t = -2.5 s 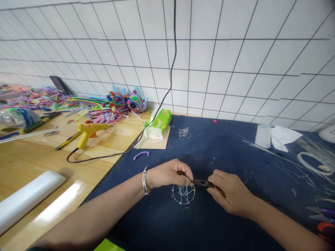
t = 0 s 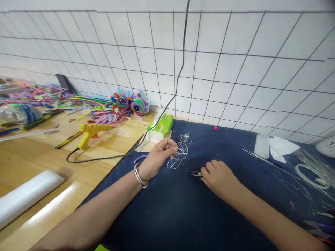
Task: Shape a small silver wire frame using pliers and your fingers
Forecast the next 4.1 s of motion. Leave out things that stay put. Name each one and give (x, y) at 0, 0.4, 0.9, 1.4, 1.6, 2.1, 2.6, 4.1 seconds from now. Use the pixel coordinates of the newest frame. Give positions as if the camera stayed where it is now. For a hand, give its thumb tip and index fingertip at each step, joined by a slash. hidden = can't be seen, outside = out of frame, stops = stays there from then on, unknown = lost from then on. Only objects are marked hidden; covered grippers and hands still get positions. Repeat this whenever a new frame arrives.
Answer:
silver wire frame: (178, 153) (179, 156) (182, 161) (182, 164) (183, 164) (186, 173) (188, 174) (197, 176)
yellow-handled needle-nose pliers: (198, 174) (201, 179) (213, 193) (201, 181) (200, 182) (213, 170) (205, 171) (212, 162)
short curved wire piece: (186, 171) (186, 171) (186, 171) (186, 171) (186, 171) (199, 168) (190, 163) (206, 156)
left hand: (177, 148)/(177, 146) (179, 150)/(180, 145) (181, 156)/(184, 151) (183, 157)/(185, 153) (184, 159)/(186, 155) (188, 166)/(193, 165) (192, 168)/(190, 172) (194, 172)/(196, 162)
right hand: (204, 176)/(206, 174) (209, 180)/(210, 179) (220, 197)/(222, 194) (208, 181)/(210, 179) (209, 178)/(207, 181) (218, 175)/(218, 170) (209, 176)/(210, 170) (216, 169)/(214, 176)

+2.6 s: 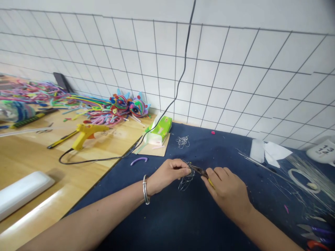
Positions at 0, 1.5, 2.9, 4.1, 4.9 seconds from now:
silver wire frame: (186, 176) (195, 179) (190, 179) (197, 184) (197, 188)
yellow-handled needle-nose pliers: (203, 174) (210, 165) (206, 171) (206, 174) (204, 177)
short curved wire piece: (189, 165) (202, 158) (197, 163) (195, 164) (193, 167)
left hand: (190, 171)/(188, 175) (192, 175)/(194, 165) (191, 170)/(192, 170) (195, 177)/(193, 177) (197, 181)/(194, 178)
right hand: (207, 179)/(207, 173) (214, 172)/(211, 179) (209, 177)/(207, 183) (207, 180)/(205, 186) (205, 183)/(205, 189)

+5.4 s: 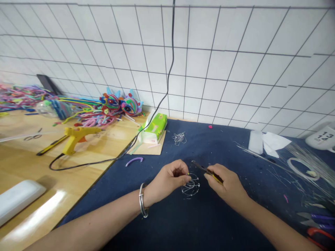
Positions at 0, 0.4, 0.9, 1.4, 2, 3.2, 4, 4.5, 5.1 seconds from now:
silver wire frame: (191, 185) (190, 185) (190, 187) (190, 187) (189, 187) (184, 186) stops
yellow-handled needle-nose pliers: (208, 172) (205, 174) (203, 175) (203, 175) (205, 175) (205, 176) (204, 178) stops
right hand: (208, 176)/(207, 177) (209, 177)/(207, 174) (208, 178)/(207, 176) (208, 178)/(207, 175) (207, 179)/(206, 178) (209, 180)/(206, 175) stops

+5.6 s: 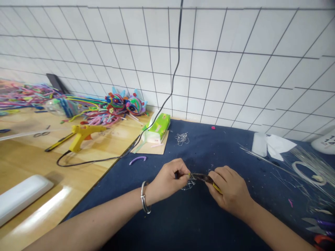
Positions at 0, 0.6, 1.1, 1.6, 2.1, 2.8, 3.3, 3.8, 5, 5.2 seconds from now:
silver wire frame: (188, 183) (190, 182) (189, 180) (188, 178) (189, 178) (189, 179) (185, 177) (182, 176) (187, 179) (188, 179)
right hand: (210, 183)/(209, 177) (210, 183)/(208, 179) (210, 183)/(208, 178) (208, 184)/(207, 180) (207, 184)/(206, 181) (208, 184)/(207, 182) (207, 185)/(207, 181) (204, 186)/(204, 182) (208, 183)/(207, 181) (208, 183)/(207, 181)

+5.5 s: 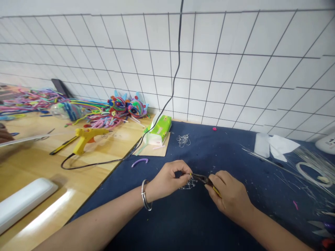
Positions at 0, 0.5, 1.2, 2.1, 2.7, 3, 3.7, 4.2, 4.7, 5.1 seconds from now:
silver wire frame: (189, 183) (186, 187) (183, 194) (185, 194) (186, 179) (187, 180) (189, 187) stops
left hand: (189, 176)/(190, 178) (190, 178)/(191, 181) (190, 186)/(190, 187) (192, 184)/(191, 187) (189, 170)/(189, 173) (189, 172)/(189, 174) (192, 179)/(190, 176) (192, 180)/(190, 175) (192, 182)/(188, 176) (191, 179)/(186, 174)

